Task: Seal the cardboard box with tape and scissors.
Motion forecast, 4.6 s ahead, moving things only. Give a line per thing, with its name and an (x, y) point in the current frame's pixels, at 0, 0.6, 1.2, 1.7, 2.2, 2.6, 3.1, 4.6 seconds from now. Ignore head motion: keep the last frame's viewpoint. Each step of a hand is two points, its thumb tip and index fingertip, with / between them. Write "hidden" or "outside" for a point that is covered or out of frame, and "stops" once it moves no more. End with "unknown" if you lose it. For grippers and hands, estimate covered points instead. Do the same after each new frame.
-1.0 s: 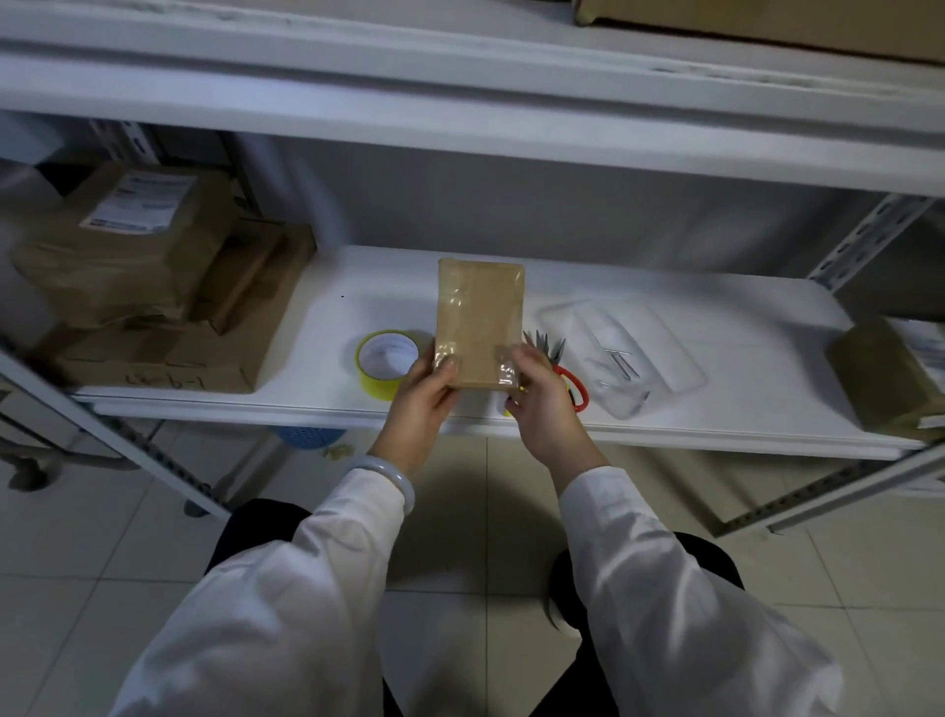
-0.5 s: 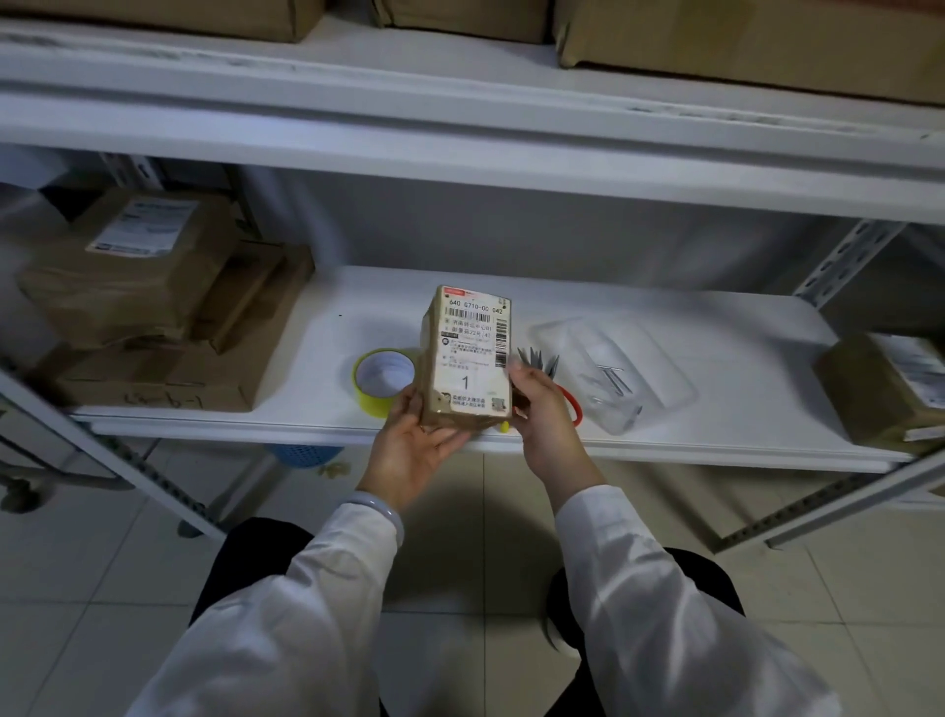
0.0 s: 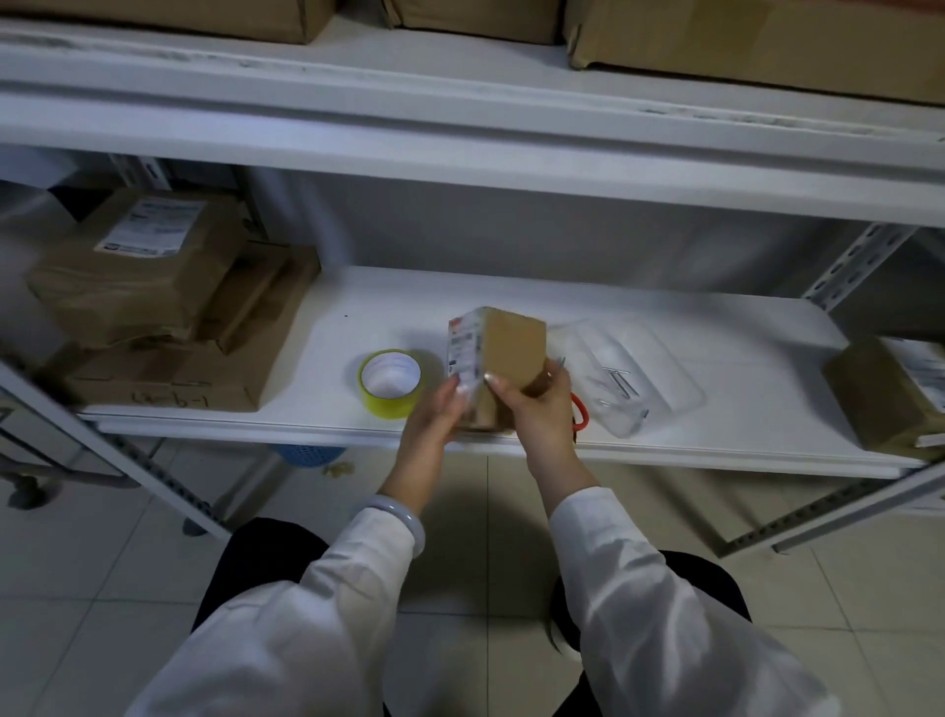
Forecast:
small brown cardboard box: (498, 365) (463, 364) (462, 373) stops
red-handled scissors: (577, 409) (577, 409) (577, 409) (542, 384) (539, 385) (533, 388) (518, 386) (522, 391)
left hand: (463, 387)/(478, 374) (437, 380)/(453, 375) (456, 386)/(446, 381) (442, 378)/(438, 381) (449, 382)/(442, 379) (449, 383)/(443, 380) (448, 382)/(442, 382) (434, 389)/(433, 382)
right hand: (489, 372)/(525, 356) (513, 371)/(510, 354) (481, 391)/(477, 393) (533, 400)/(570, 392) (520, 399)/(571, 403) (542, 388)/(561, 395) (537, 383)/(524, 377) (553, 387)/(554, 363)

